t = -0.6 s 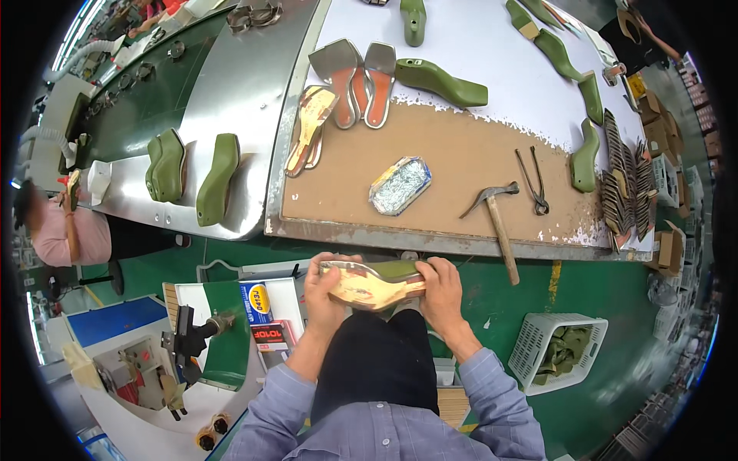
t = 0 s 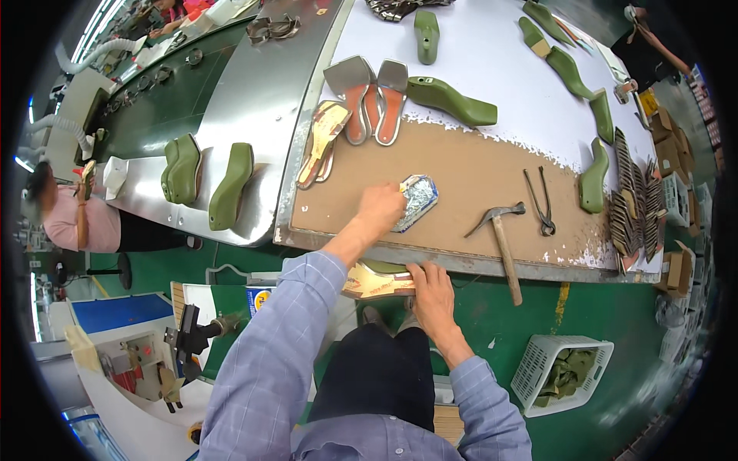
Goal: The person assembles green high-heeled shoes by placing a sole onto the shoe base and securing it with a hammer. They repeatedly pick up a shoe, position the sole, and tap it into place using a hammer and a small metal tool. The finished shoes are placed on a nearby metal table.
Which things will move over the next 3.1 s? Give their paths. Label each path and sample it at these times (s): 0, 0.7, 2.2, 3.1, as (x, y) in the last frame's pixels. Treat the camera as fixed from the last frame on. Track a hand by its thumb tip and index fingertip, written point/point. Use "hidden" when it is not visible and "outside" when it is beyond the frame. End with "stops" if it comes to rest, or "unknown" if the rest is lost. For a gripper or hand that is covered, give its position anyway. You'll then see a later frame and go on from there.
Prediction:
wooden-handled hammer: (503, 244) (503, 244) (481, 324) (477, 320)
left hand: (399, 212)/(398, 206) (408, 206)/(403, 203) (420, 282)/(420, 278) (401, 295)/(406, 262)
right hand: (421, 291)/(411, 265) (419, 289)/(411, 264) (463, 356)/(476, 335) (460, 351)/(479, 325)

